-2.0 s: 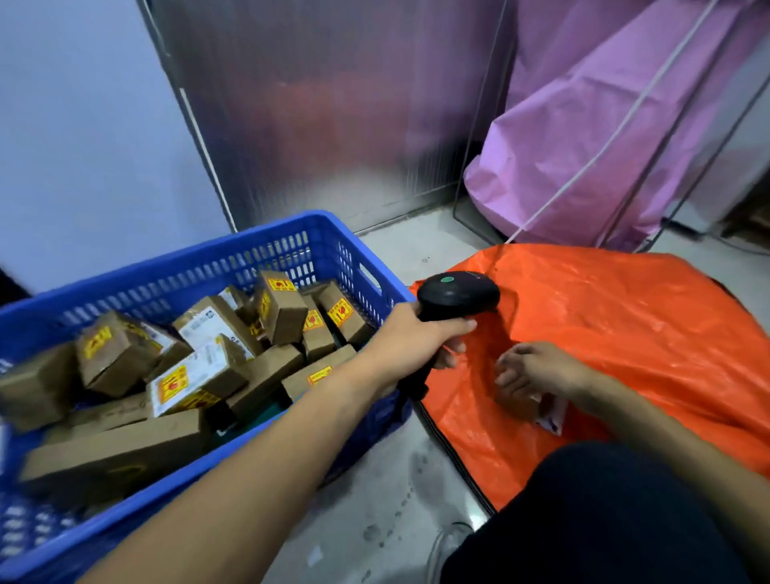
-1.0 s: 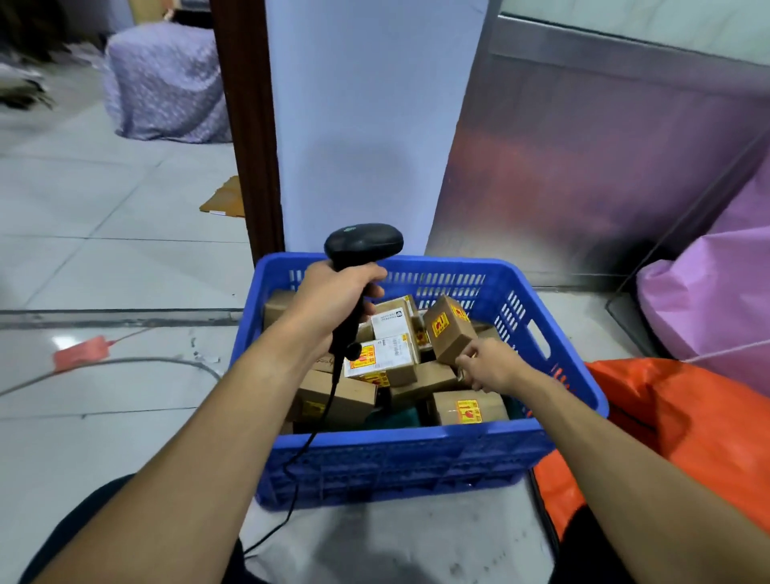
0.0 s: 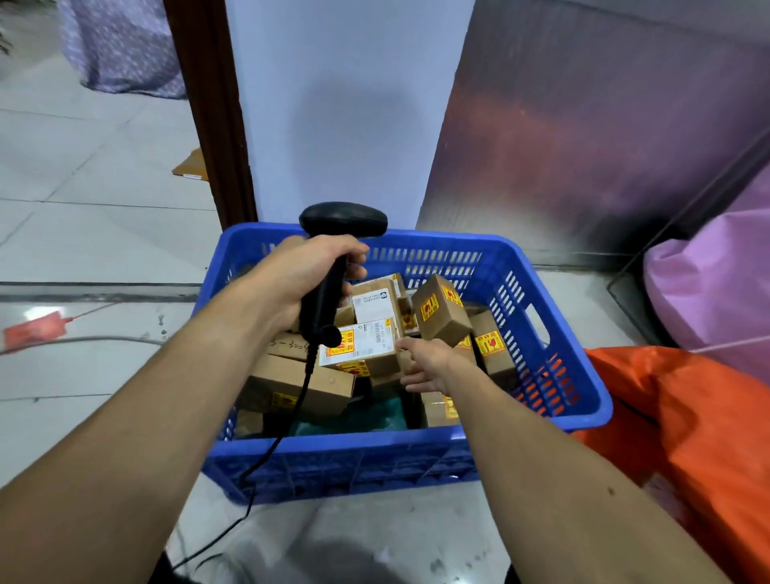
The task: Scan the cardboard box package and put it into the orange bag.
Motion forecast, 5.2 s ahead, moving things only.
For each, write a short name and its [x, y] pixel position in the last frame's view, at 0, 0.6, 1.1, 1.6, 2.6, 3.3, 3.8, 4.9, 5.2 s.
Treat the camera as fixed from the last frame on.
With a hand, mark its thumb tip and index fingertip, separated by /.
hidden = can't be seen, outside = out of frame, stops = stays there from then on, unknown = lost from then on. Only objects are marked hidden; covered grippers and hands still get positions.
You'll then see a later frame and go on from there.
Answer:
black handheld barcode scanner: [337, 241] [362, 247] [392, 260] [425, 287] [439, 278] [453, 288] [452, 291] [514, 260] [550, 288]
small cardboard box with white label and fragile sticker: [363, 346] [411, 310] [477, 292] [526, 288] [553, 300] [568, 299] [564, 301] [569, 325] [625, 346]
left hand: [365, 251]/[367, 260] [386, 257]/[385, 268] [424, 260]/[415, 279] [458, 291]/[457, 298] [473, 299]/[469, 317] [484, 311]/[470, 330] [486, 314]/[469, 332] [549, 284]/[538, 299] [594, 294]/[580, 326]
right hand: [395, 341]/[405, 349] [444, 291]/[451, 305] [537, 256]/[535, 259] [589, 250]/[606, 239] [536, 309]/[554, 296] [548, 308]/[567, 299] [546, 310]/[568, 300] [562, 337]/[577, 322] [635, 371]/[653, 350]

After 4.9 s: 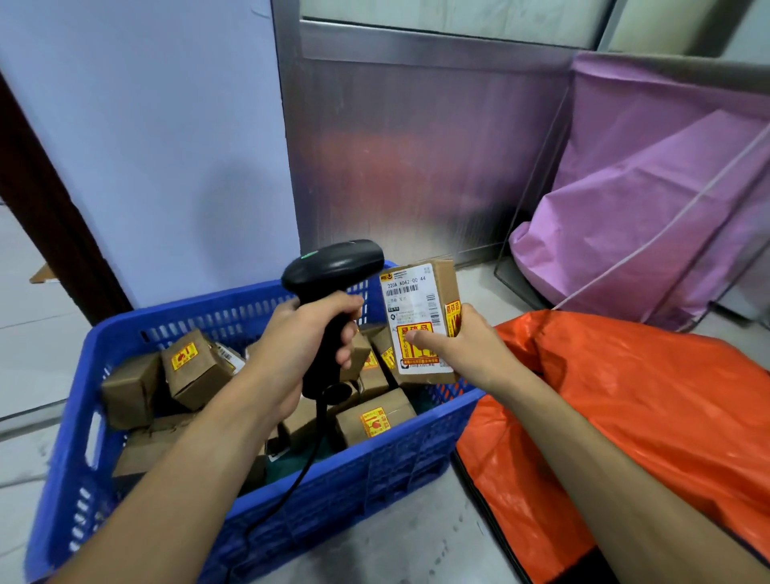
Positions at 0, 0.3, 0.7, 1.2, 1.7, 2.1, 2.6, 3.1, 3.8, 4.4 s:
black handheld barcode scanner: [331, 288] [369, 301] [417, 335] [514, 411] [505, 435] [507, 424] [515, 414] [349, 322] [152, 291] [176, 278]
small cardboard box with white label and fragile sticker: [421, 321] [463, 325] [569, 339] [557, 481] [564, 487] [519, 429] stops
small cardboard box with white label and fragile stickers: [357, 352] [357, 352] [357, 352] [357, 352] [357, 352] [357, 352] [357, 352] [357, 352] [357, 352] [338, 342]
left hand: [363, 299]/[361, 313] [400, 296]/[403, 323] [450, 339]/[442, 361] [532, 433]/[521, 434] [522, 452]/[517, 455] [525, 440]/[520, 445] [537, 436]/[529, 438] [370, 345]/[369, 352] [194, 298]/[197, 308] [206, 289]/[214, 297]
right hand: [405, 335]/[425, 318] [466, 343]/[480, 323] [583, 361]/[590, 339] [569, 491]/[579, 482] [579, 486]/[575, 500] [537, 445]/[536, 450] [542, 413]/[538, 422] [454, 341]/[465, 323] [373, 357]/[385, 348] [346, 350]/[363, 336]

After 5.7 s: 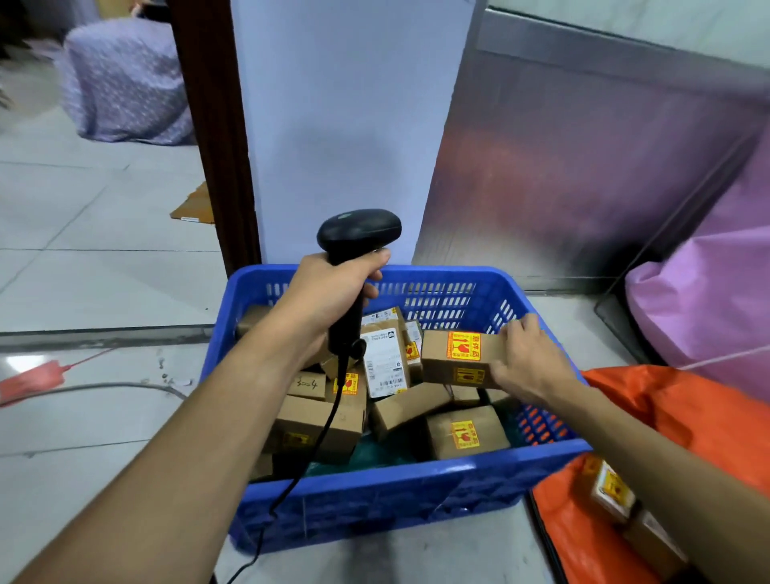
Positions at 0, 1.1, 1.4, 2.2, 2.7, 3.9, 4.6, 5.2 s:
black handheld barcode scanner: [356, 250] [436, 271] [463, 294] [429, 280] [461, 302] [471, 306] [606, 407] [595, 516]
small cardboard box with white label and fragile stickers: [463, 359] [522, 328] [499, 400] [568, 321] [575, 319] [568, 323] [720, 408] [657, 541]
left hand: [384, 248]/[380, 271] [468, 287]/[466, 284] [489, 321]/[487, 311] [461, 291]/[458, 300] [491, 320]/[485, 336] [503, 321]/[497, 329] [629, 429]/[621, 447] [628, 526]/[615, 533]
right hand: [486, 360]/[500, 335] [630, 286]/[588, 298] [558, 335]/[525, 353] [552, 341]/[569, 323] [556, 335]/[577, 316] [553, 338]/[580, 319] [736, 424]/[749, 412] [659, 537]/[641, 540]

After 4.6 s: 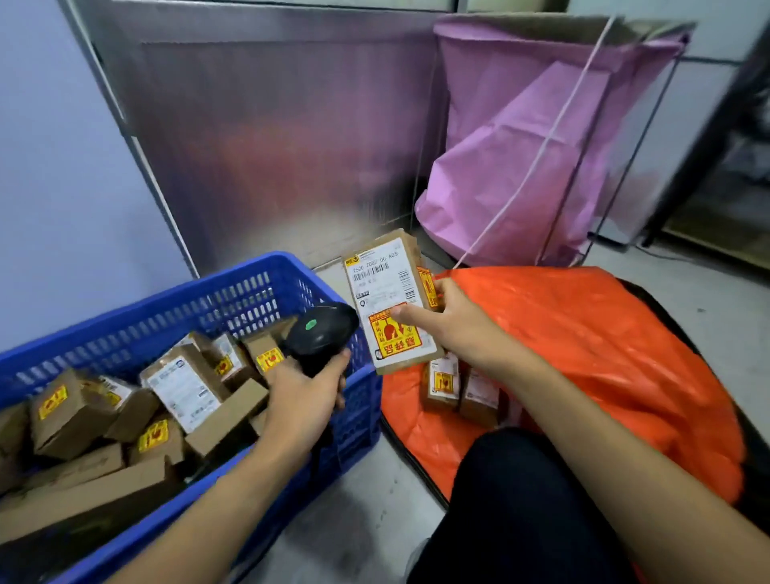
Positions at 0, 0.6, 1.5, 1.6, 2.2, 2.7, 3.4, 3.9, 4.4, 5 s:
black handheld barcode scanner: [320, 343] [413, 418] [418, 377] [421, 378] [441, 369] [422, 371] [438, 386] [339, 318] [40, 326] outside
small cardboard box with white label and fragile stickers: [392, 302] [455, 409] [449, 363] [449, 363] [468, 356] [464, 356] [456, 353] [461, 364] stops
small cardboard box with pale label: [481, 397] [481, 397] [481, 397] [481, 397] [506, 413] hidden hidden hidden hidden hidden
large orange zippered bag: [584, 361] [584, 361] [527, 345] [524, 339] [515, 350] stops
left hand: [343, 352]/[343, 369] [434, 411]/[433, 420] [433, 379]/[429, 384] [434, 380]/[428, 380] [454, 374]/[452, 376] [434, 374]/[434, 379] [449, 399]/[450, 409] [358, 333]/[352, 351] [78, 327]/[97, 341] [4, 336]/[9, 350]
right hand: [393, 311]/[414, 295] [453, 406]/[449, 415] [478, 284]/[475, 290] [462, 298]/[467, 289] [469, 376]/[473, 352] unknown

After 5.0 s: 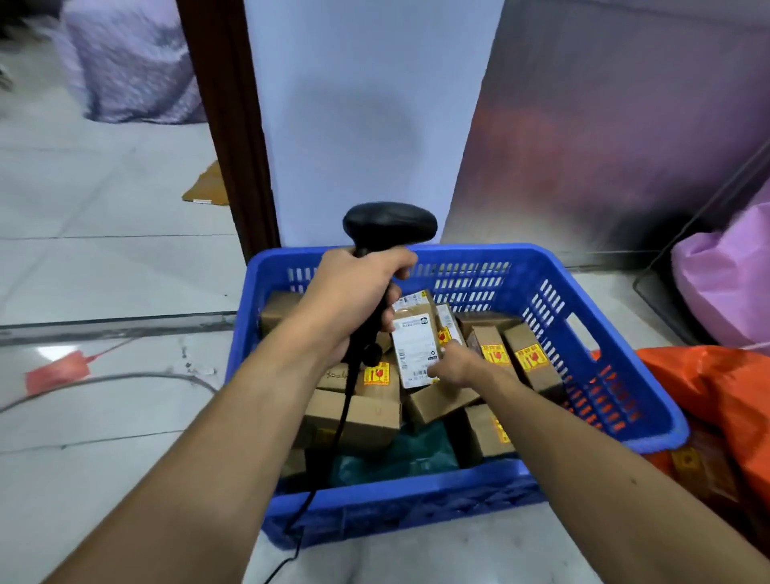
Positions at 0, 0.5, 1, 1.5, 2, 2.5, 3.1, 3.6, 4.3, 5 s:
black handheld barcode scanner: [385, 243] [395, 236] [409, 257] [468, 324] [547, 362] [541, 337] [512, 309] [516, 317] [512, 321] [533, 307]
cardboard box with large white label: [415, 347] [416, 352] [470, 331] [624, 413] [644, 407] [650, 367] [630, 333] [636, 340] [641, 341] [682, 347]
left hand: [412, 256]/[406, 271] [420, 250]/[415, 266] [437, 277]/[425, 286] [532, 367]/[496, 348] [602, 415]/[563, 398] [604, 386]/[574, 371] [555, 328]/[542, 342] [559, 341]/[546, 355] [556, 345]/[540, 353] [577, 331]/[563, 340]
right hand: [433, 370]/[444, 360] [412, 383]/[436, 369] [488, 305]/[506, 308] [759, 386]/[682, 325] [676, 326]/[661, 315] [718, 285]/[665, 284] [620, 332]/[619, 303] [615, 334]/[629, 310] [617, 335]/[631, 308] [649, 339]/[657, 304]

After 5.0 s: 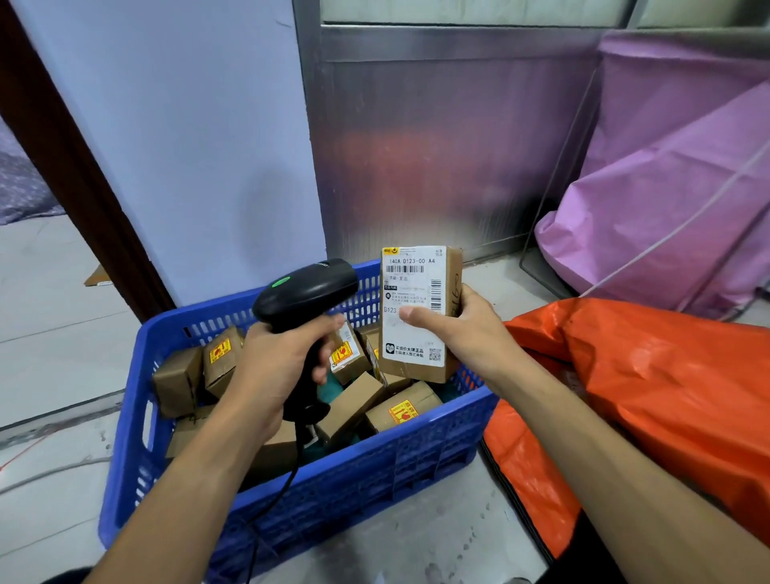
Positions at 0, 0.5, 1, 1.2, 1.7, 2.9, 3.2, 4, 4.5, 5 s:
black handheld barcode scanner: [304, 311] [376, 342] [438, 382] [444, 354] [446, 356] [235, 313] [178, 313] [150, 304] [160, 302] [207, 305]
cardboard box with large white label: [420, 312] [492, 315] [607, 394] [582, 427] [565, 419] [523, 410] stops
large flat cardboard box with fragile sticker: [229, 448] [229, 448] [229, 448] [229, 448] [229, 448] [229, 448] [229, 448] [234, 441] [291, 339] [357, 286]
left hand: [340, 319]/[337, 328] [409, 346]/[407, 359] [463, 392]/[455, 403] [467, 365]/[460, 384] [481, 362]/[456, 381] [262, 309]/[275, 326] [204, 314]/[214, 328] [176, 298]/[192, 318] [186, 293]/[201, 309] [239, 297]/[254, 306]
right hand: [404, 312]/[419, 285] [497, 318]/[492, 301] [619, 390]/[596, 388] [591, 438]/[577, 433] [581, 416]/[573, 425] [394, 385]/[405, 383] [326, 428]/[323, 395] [267, 422]/[281, 400] [350, 330]/[361, 339] [416, 299]/[410, 305]

